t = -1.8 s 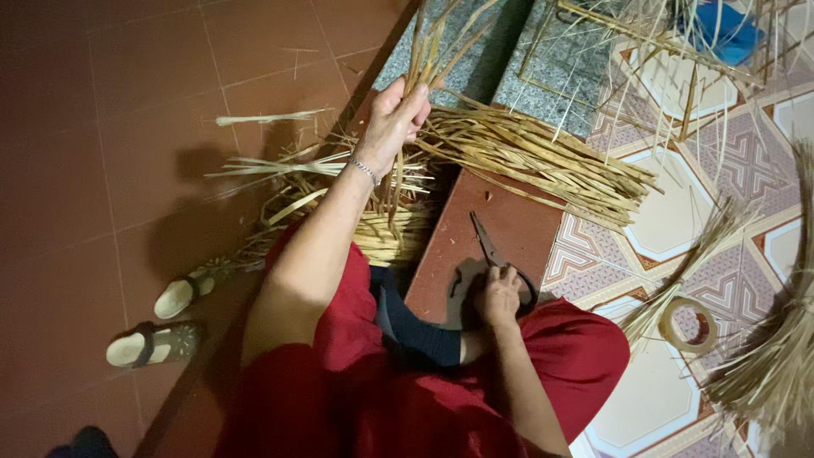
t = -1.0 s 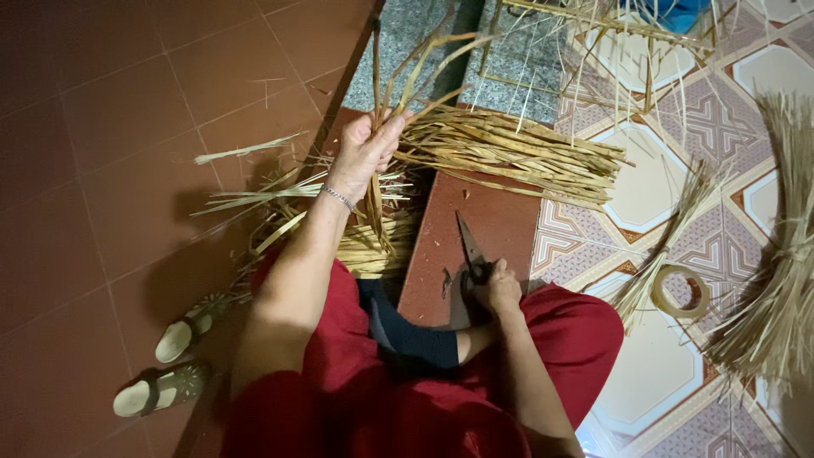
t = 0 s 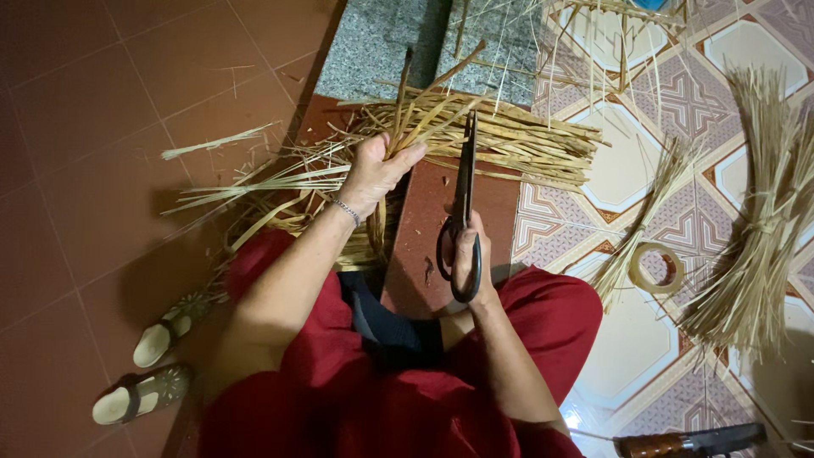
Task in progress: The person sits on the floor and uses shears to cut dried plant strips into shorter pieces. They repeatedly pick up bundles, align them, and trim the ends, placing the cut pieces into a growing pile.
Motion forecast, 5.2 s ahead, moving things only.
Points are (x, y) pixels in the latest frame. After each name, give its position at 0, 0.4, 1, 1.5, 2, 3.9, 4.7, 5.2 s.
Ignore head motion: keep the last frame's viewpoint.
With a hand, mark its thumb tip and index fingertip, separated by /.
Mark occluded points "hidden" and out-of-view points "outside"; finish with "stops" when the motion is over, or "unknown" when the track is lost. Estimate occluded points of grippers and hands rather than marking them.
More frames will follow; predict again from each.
black-handled metal shears: (463, 214) (459, 220) (479, 196) (477, 194) (463, 187) (442, 257) (446, 246) (448, 239)
bunch of dried plant strips: (392, 150) (378, 148) (377, 158) (363, 147) (377, 161) hidden (351, 205) (449, 169)
left hand: (422, 148)/(420, 149) (406, 145)/(407, 144) (404, 158)/(408, 170) (383, 139)/(392, 143) (400, 154)/(390, 177) unknown
right hand: (470, 229)/(448, 211) (481, 240)/(446, 205) (491, 222)/(464, 184) (473, 219)/(472, 174) (460, 204)/(456, 181) (410, 260)/(414, 260) (482, 215)/(471, 217) (537, 177)/(530, 182)

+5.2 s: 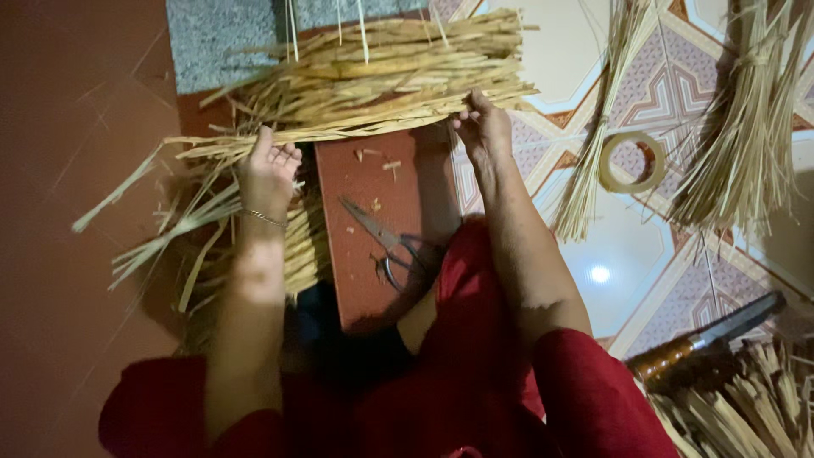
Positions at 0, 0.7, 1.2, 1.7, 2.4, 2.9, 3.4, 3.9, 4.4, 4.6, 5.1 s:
bunch of dried plant strips: hidden hidden hidden hidden (268, 193) (278, 124) (286, 146) (307, 163) (322, 167) (331, 170) (339, 185)
left hand: (259, 125)/(275, 132) (238, 160)/(237, 156) (267, 223)/(260, 210) (276, 218)/(277, 207) (263, 196)/(255, 188) (290, 135)/(295, 129) (296, 152)/(313, 144) (317, 176)/(329, 169) (329, 177)/(339, 182) (339, 185)/(344, 195) (331, 217)/(353, 234)
right hand: (476, 90)/(469, 100) (460, 53)/(455, 63) (445, 66)/(447, 65) (421, 97)/(422, 94) (416, 118)/(416, 115) (376, 135)/(371, 129) (333, 139)/(324, 127) (342, 142)/(330, 132) (346, 142)/(339, 136) (342, 150)/(339, 141) (355, 149)/(348, 128)

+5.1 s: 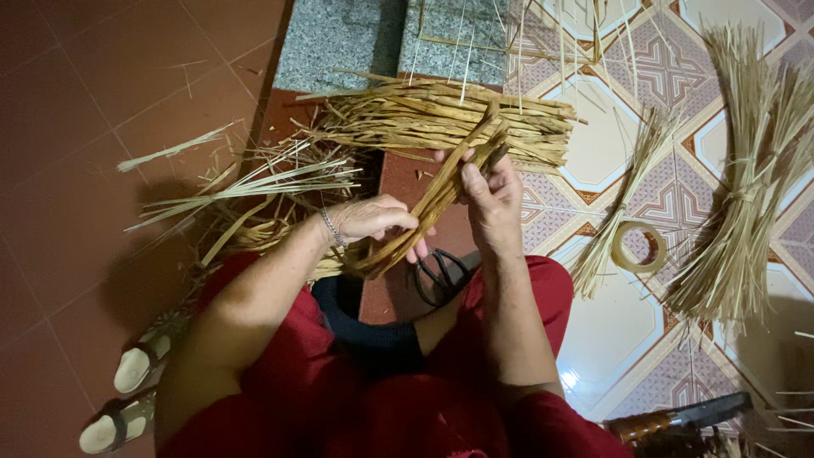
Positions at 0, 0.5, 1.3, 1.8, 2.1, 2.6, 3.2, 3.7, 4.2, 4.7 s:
black-handled metal shears: (432, 265) (432, 265) (432, 265) (424, 248) (422, 248) (425, 207) (417, 177) (419, 184) (435, 174) (446, 180)
bunch of dried plant strips: (435, 197) (413, 198) (375, 166) (335, 142) (325, 136) (330, 142) (355, 157) (352, 159) (370, 175) (367, 172)
left hand: (413, 224)/(421, 246) (427, 205)/(425, 193) (396, 173)/(388, 169) (362, 131)/(363, 127) (346, 115)/(340, 123) (351, 125)/(350, 129) (378, 149)/(382, 143) (368, 145)/(374, 146) (392, 166)/(396, 167) (387, 161)/(393, 162)
right hand: (471, 168)/(466, 152) (440, 171)/(438, 167) (444, 199)/(437, 193) (440, 273)/(441, 248) (434, 268)/(446, 240) (436, 212)/(414, 204) (435, 182)/(398, 176) (437, 191)/(402, 172) (447, 184)/(418, 173) (470, 185)/(430, 174)

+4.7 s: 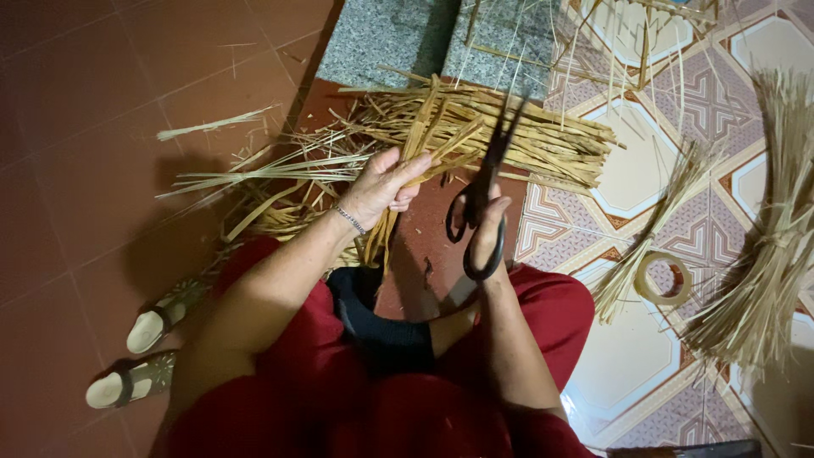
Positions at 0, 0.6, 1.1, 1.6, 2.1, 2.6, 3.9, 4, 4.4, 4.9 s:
black-handled metal shears: (483, 188) (476, 191) (497, 193) (477, 189) (494, 188) (461, 231) (457, 238) stops
bunch of dried plant strips: (404, 172) (408, 178) (406, 174) (410, 186) (407, 167) (341, 111) (326, 136) (342, 138) (376, 148) (480, 185)
left hand: (426, 163)/(431, 165) (432, 173)/(435, 174) (413, 150)/(427, 151) (434, 176)/(436, 160) (427, 165)/(426, 147) (350, 85)/(361, 92) (221, 71)/(263, 77) (228, 76)/(270, 81) (257, 85)/(287, 103) (439, 223)/(449, 163)
right hand: (509, 197)/(466, 180) (487, 205)/(454, 188) (517, 205)/(477, 175) (479, 212)/(469, 174) (491, 194)/(474, 190) (457, 245)/(467, 223) (438, 191)/(433, 178) (450, 188)/(448, 171) (477, 182)/(477, 172) (464, 207)/(449, 195)

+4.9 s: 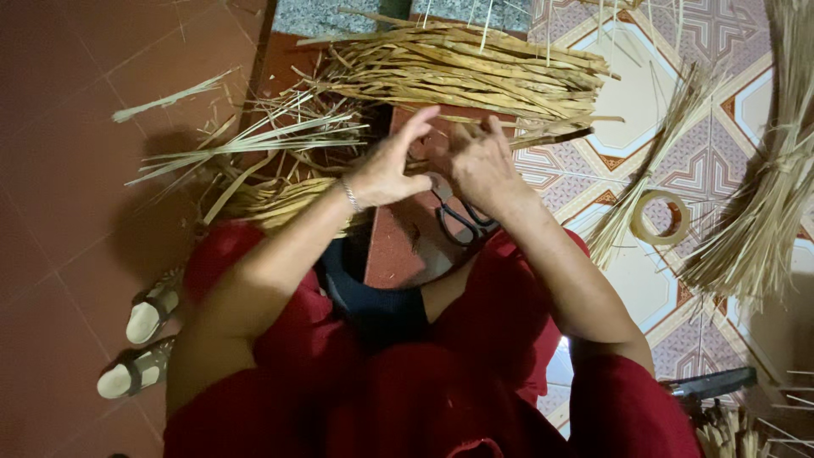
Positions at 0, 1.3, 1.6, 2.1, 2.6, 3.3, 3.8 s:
black-handled metal shears: (452, 204) (438, 195) (462, 191) (424, 153) (419, 144) (459, 129) (455, 153)
bunch of dried plant strips: (464, 137) (347, 97) (348, 95) (365, 109) (358, 103) (356, 117) (318, 92)
left hand: (424, 184)/(429, 116) (342, 66)/(352, 85) (347, 66)/(361, 73) (376, 94)/(372, 101) (369, 87)/(374, 98) (376, 101)/(372, 124) (341, 78)/(341, 81)
right hand: (449, 164)/(432, 152) (450, 209)/(467, 183) (463, 214)/(461, 189) (422, 182)/(433, 136) (419, 173)/(426, 138) (469, 147)/(452, 113) (467, 175)/(435, 145)

